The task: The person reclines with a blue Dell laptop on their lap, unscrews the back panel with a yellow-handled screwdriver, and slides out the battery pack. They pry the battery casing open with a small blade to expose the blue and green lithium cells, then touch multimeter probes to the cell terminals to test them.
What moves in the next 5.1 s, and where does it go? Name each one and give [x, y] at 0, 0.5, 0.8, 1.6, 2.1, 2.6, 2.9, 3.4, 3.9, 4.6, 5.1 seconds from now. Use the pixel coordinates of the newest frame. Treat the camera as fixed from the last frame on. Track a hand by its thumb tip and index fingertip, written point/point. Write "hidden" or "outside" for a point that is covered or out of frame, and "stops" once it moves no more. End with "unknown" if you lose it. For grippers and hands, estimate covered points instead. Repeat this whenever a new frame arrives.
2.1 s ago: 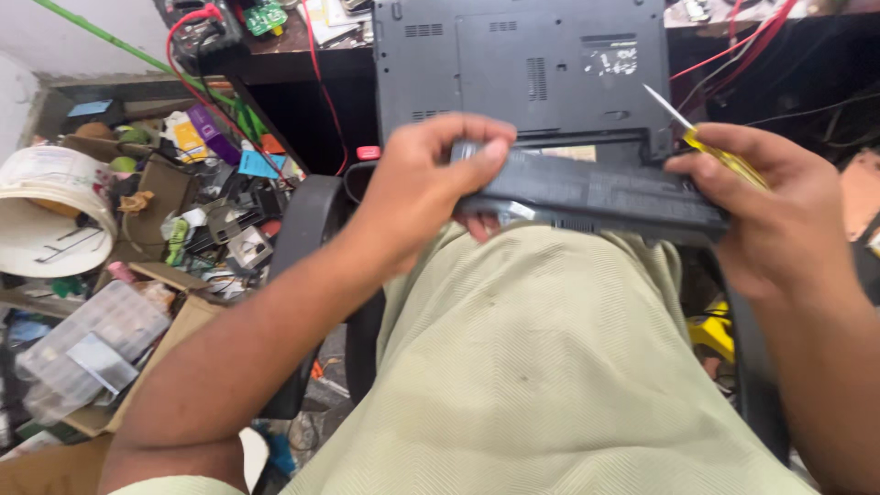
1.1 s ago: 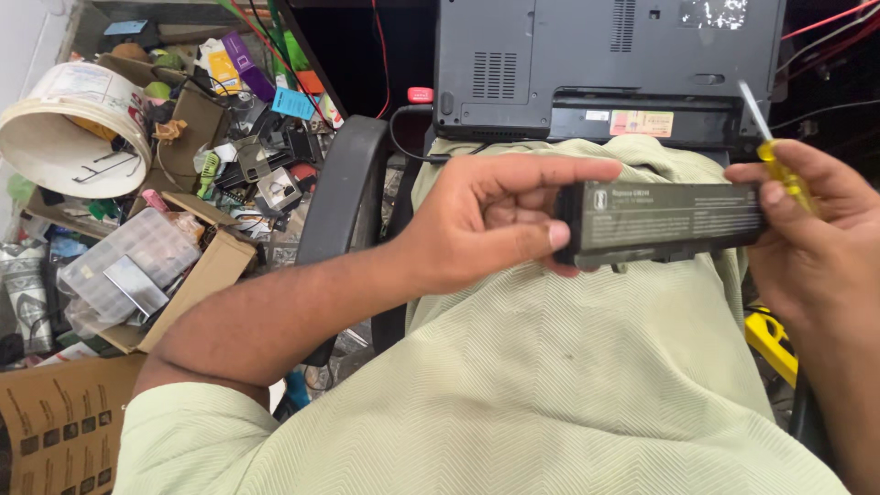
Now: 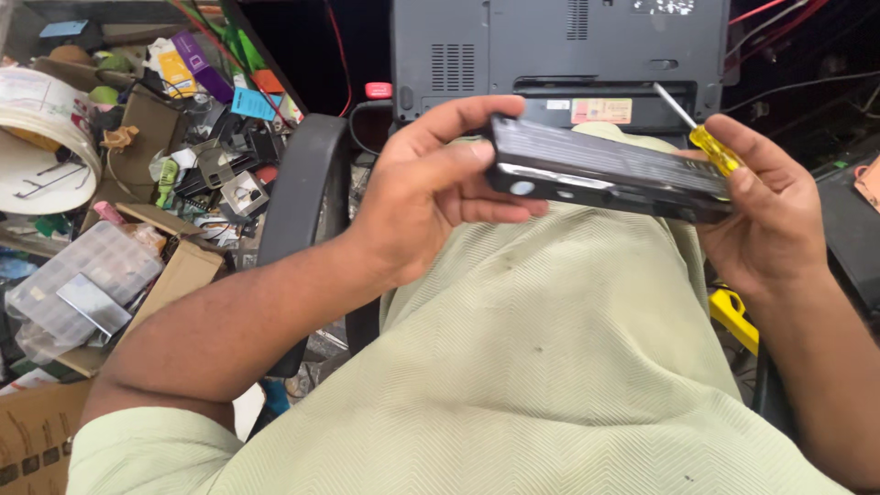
black laptop battery pack: [608, 172] [621, 179] [625, 185] [603, 181] [562, 237] [564, 235] [546, 230] [409, 95] [359, 22] outside outside
yellow-handled screwdriver: [701, 136] [790, 133] [803, 136] [780, 138] [677, 206] [670, 204] [655, 168] [523, 82] hidden hidden hidden
dark blue-grey laptop: [557, 62] [557, 62] [557, 62] [557, 62] [557, 62] [557, 62] [557, 62] [557, 62] [557, 62] outside outside
left hand: [485, 141]/[521, 105] [486, 136]/[498, 129] [492, 148]/[497, 132] [485, 151]/[488, 134] [525, 258]/[502, 215] [534, 263]/[535, 202] [528, 284]/[515, 199] [425, 167]/[449, 115] [388, 68]/[400, 63] outside/[412, 3] outside
right hand: [731, 174]/[714, 132] [739, 226]/[794, 129] [724, 236]/[811, 126] [709, 227]/[789, 114] [672, 276]/[653, 203] [659, 251]/[649, 204] [656, 182]/[632, 162] [526, 112]/[561, 16] [596, 106]/[592, 25] outside outside

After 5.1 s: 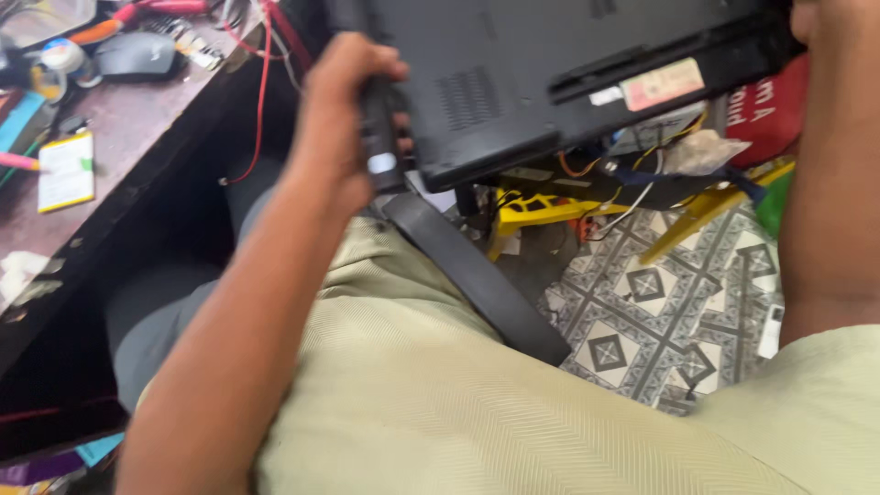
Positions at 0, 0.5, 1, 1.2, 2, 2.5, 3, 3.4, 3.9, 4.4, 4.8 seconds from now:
black laptop battery pack: [377, 103] [549, 15] [572, 47] [472, 50] [44, 229] [7, 171] outside outside outside outside outside
yellow-handled screwdriver: hidden hidden hidden hidden [35, 235] [5, 176] outside [38, 131] [144, 88] [48, 111] [72, 106]
dark blue-grey laptop: [577, 62] outside [580, 22] [539, 35] hidden hidden hidden hidden hidden hidden hidden
white phone battery with yellow edges: [66, 170] [66, 170] [66, 170] [66, 170] [70, 138] outside hidden hidden hidden hidden hidden
left hand: [373, 55]/[389, 66] outside/[576, 18] outside outside/[485, 34] [46, 278]/[33, 253] [26, 213]/outside [29, 186]/outside outside [91, 136]/[38, 107] outside outside

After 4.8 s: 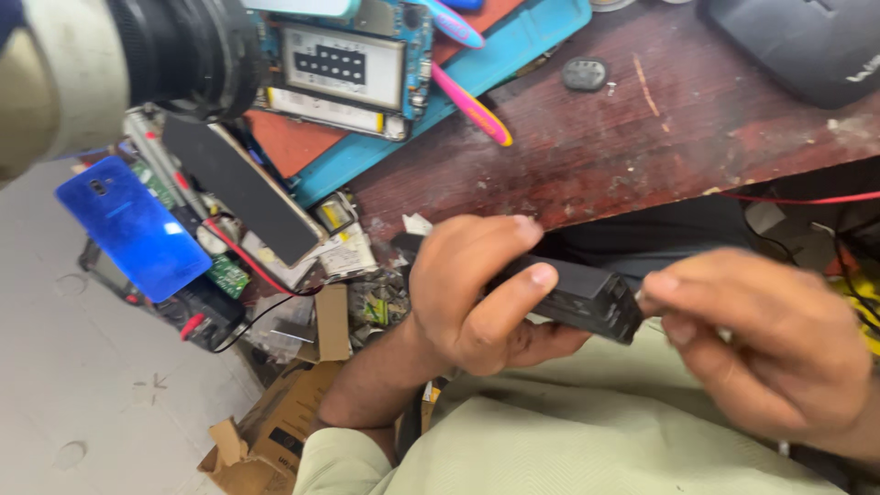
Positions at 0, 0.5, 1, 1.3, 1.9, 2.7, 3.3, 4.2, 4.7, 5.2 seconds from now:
black laptop battery pack: [536, 286] [523, 224] [518, 189] [510, 190] [506, 193] [523, 273] [475, 296] [510, 285] [500, 264] [531, 218]
yellow-handled screwdriver: [649, 297] [754, 205] [706, 155] [772, 152] [753, 140] [753, 248] [578, 326] [623, 301] [656, 262] hidden
left hand: [594, 321]/[544, 270] [608, 219]/[614, 184] [591, 225]/[541, 147] [590, 221]/[523, 158] [596, 223]/[529, 153] [610, 322]/[525, 205] [559, 327]/[452, 231] [599, 314]/[508, 240] [637, 273]/[577, 205] [652, 221]/[649, 141]
right hand: [670, 316]/[658, 271] [670, 204]/[688, 179] [730, 170]/[697, 131] [732, 179]/[681, 132] [755, 185]/[685, 123] [748, 281]/[704, 220] [632, 355]/[586, 321] [673, 337]/[633, 307] [698, 313]/[663, 268] [703, 242]/[683, 201]

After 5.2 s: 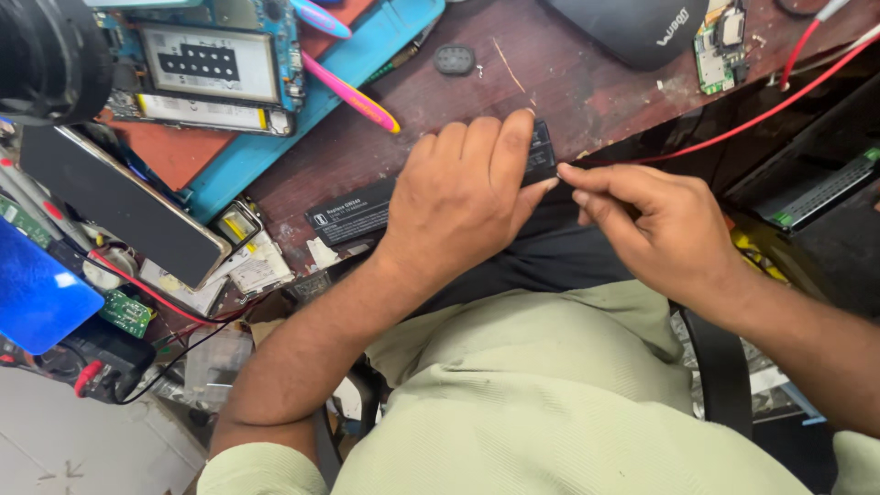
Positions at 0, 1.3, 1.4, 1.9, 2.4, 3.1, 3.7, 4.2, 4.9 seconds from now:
black laptop battery pack: [433, 193] [459, 188] [457, 194] [448, 204] [431, 205] [338, 237] [385, 192] [408, 155] [446, 155]
black labelled battery cover: hidden hidden hidden [439, 207] [465, 191] [373, 192] hidden hidden hidden
yellow-handled screwdriver: hidden [582, 160] [582, 160] [567, 157] [606, 234] [605, 172] [625, 154] [672, 93] [653, 116]
left hand: [544, 186]/[523, 109] [553, 206]/[532, 123] [555, 211]/[533, 131] [556, 219]/[537, 157] [518, 218]/[511, 125] [390, 250]/[337, 136] unknown
right hand: [591, 200]/[568, 166] [576, 180]/[573, 134] [565, 179]/[554, 139] [564, 168]/[536, 167] [574, 163]/[562, 162] [573, 153]/[563, 139] [571, 156]/[578, 91] [635, 113]/[639, 31] [776, 211]/[743, 205]

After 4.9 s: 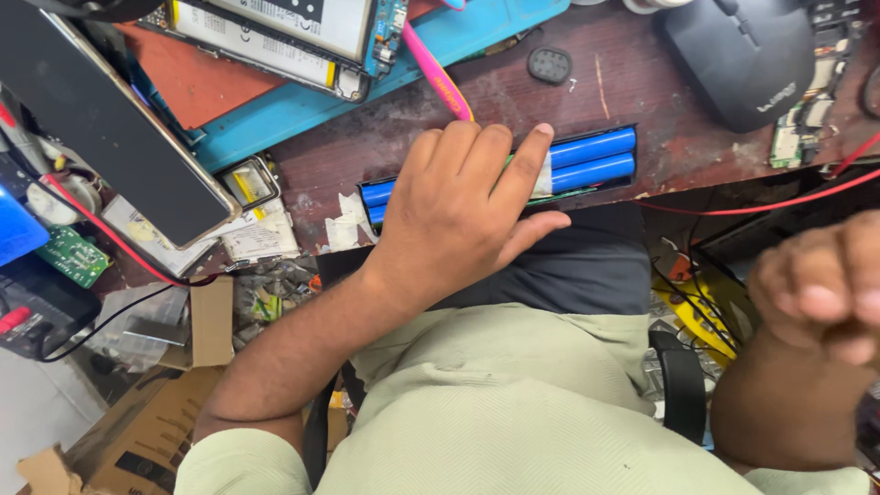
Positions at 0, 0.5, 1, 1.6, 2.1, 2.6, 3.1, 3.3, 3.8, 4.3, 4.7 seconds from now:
yellow-handled screwdriver: [709, 188] [690, 198] [672, 190] [658, 199] [648, 221] [647, 219] [641, 223] [679, 225] [593, 231] [595, 227] [608, 227]
white tape strip: [543, 173] [543, 173] [543, 173] [543, 173] [543, 173] [543, 173] [539, 196] [538, 195] [542, 190] [547, 230] [457, 212]
left hand: [557, 224]/[543, 130] [530, 213]/[509, 182] [538, 210]/[507, 181] [534, 208]/[507, 182] [531, 208]/[506, 184] [539, 223]/[509, 187] [535, 178]/[536, 174] [544, 168]/[543, 163] [513, 201]/[499, 184] [512, 261]/[512, 241] [442, 240]/[428, 232]
right hand: [805, 309]/[781, 299] [656, 187]/[707, 187] [640, 176]/[683, 176] [640, 191]/[674, 189] [618, 211]/[660, 213] [611, 204]/[661, 206] [609, 210]/[653, 208] [640, 215]/[692, 212] [550, 224]/[591, 222] [553, 217]/[588, 221] [568, 224]/[605, 218]

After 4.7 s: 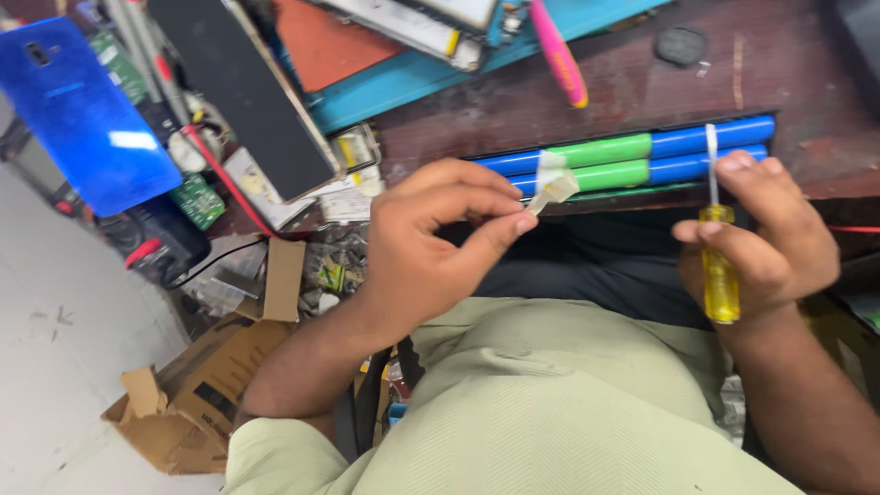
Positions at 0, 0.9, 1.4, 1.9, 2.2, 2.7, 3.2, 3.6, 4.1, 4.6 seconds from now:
yellow-handled screwdriver: [716, 227] [698, 402] [672, 373] outside outside outside [721, 195] [693, 194] [683, 188] [678, 213]
white tape strip: [553, 191] [587, 269] [605, 265] [821, 146] [829, 133] [801, 132] stops
white tape strip: [550, 165] [550, 165] [550, 165] [550, 165] [550, 165] [550, 165] [550, 165] [550, 165] [545, 180] [547, 197]
left hand: [531, 218]/[519, 208] [535, 266]/[543, 262] [578, 271]/[559, 269] [644, 255]/[657, 229] [749, 207]/[805, 127] [742, 238]/[852, 210] [538, 202]/[527, 185] [542, 184]/[536, 160] [534, 190]/[531, 160] [519, 200]/[527, 180]
right hand: [668, 219]/[715, 217] [618, 305]/[698, 327] [621, 276]/[672, 317] [837, 189]/outside [815, 170]/outside [796, 232]/[866, 258] [683, 195]/[766, 190] [661, 188]/[751, 189] [662, 174]/[745, 177] [674, 204]/[760, 207]

